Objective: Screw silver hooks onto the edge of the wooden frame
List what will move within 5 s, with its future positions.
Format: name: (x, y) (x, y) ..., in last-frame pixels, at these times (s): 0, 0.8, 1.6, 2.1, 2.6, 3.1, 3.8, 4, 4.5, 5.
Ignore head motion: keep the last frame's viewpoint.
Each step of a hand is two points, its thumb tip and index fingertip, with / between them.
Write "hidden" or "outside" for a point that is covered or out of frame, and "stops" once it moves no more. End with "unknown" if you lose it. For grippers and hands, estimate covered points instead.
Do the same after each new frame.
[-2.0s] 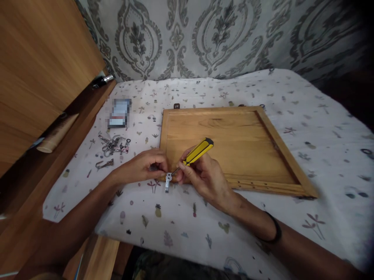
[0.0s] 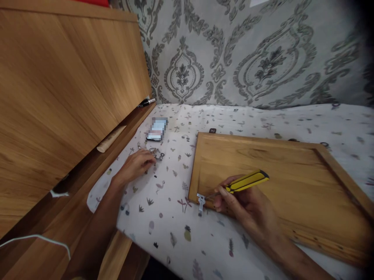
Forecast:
left hand: (151, 161)/(154, 165) (152, 162)/(155, 166) (207, 192)/(206, 198) (209, 195)/(205, 199) (210, 197)/(206, 202) (208, 196)/(208, 197) (201, 191)/(203, 193) (202, 194)/(203, 198) (202, 195)/(200, 201) (199, 201)/(204, 199)

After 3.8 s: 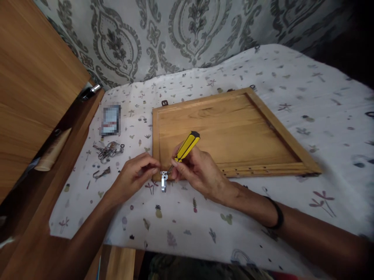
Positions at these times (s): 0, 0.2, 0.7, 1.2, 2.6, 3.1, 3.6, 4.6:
yellow and black screwdriver: (186, 147) (186, 146) (186, 146) (186, 146) (184, 147) (175, 140) (174, 144) (160, 145)
left hand: (158, 169)/(161, 170) (161, 172)/(163, 174) (161, 172)/(162, 177) (160, 179)/(165, 175) (158, 181)/(161, 178) (157, 181)/(162, 177) (157, 181)/(161, 179) (157, 180)/(164, 174)
right hand: (170, 162)/(174, 160) (169, 161)/(174, 160) (168, 162)/(174, 159) (165, 161)/(173, 159) (163, 158)/(170, 158) (155, 158)/(164, 154) (156, 163)/(164, 158) (153, 158)/(160, 158)

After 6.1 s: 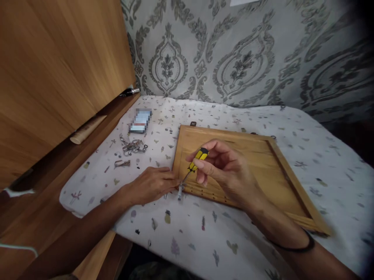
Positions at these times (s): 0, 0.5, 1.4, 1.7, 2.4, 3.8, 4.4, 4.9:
yellow and black screwdriver: (197, 160) (199, 163) (199, 163) (201, 167) stops
left hand: (178, 188)/(180, 185) (177, 189)/(181, 185) (178, 188)/(182, 185) (177, 188)/(182, 184) (178, 188)/(182, 184) (178, 188)/(187, 182) stops
right hand: (194, 160)/(198, 153) (198, 157)/(199, 153) (201, 163)/(194, 151) (197, 167)/(201, 160) (200, 167)/(196, 155) (198, 170)/(200, 163) (195, 171)/(201, 163) (192, 176)/(201, 166)

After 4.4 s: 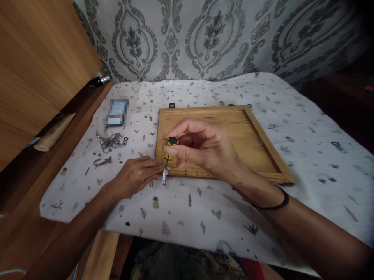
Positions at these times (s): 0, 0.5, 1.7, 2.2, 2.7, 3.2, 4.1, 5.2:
yellow and black screwdriver: (170, 149) (171, 148) (169, 149) (167, 150) (167, 147) (173, 141) (168, 145) (169, 145)
left hand: (161, 174)/(171, 165) (161, 174)/(170, 165) (161, 174)/(168, 167) (161, 174)/(167, 167) (161, 174)/(167, 168) (161, 174)/(165, 169) (161, 174)/(166, 168) (108, 150)/(112, 151)
right hand: (161, 154)/(169, 144) (159, 159)/(171, 147) (156, 164)/(171, 153) (155, 165)/(169, 154) (156, 161)/(170, 152) (158, 148)/(176, 147) (157, 154)/(173, 157) (159, 152)/(169, 155)

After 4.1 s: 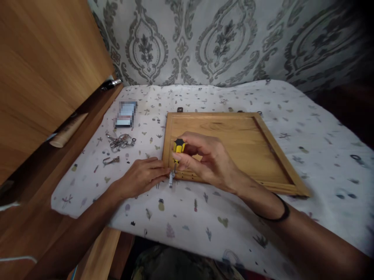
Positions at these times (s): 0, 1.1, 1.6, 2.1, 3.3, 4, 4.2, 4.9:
left hand: (168, 176)/(173, 171) (116, 150)/(121, 150) (116, 149)/(123, 148) (109, 145)/(117, 146) (123, 146)/(129, 147) (130, 149)/(129, 155) (129, 145)/(127, 151) (125, 145)/(127, 149)

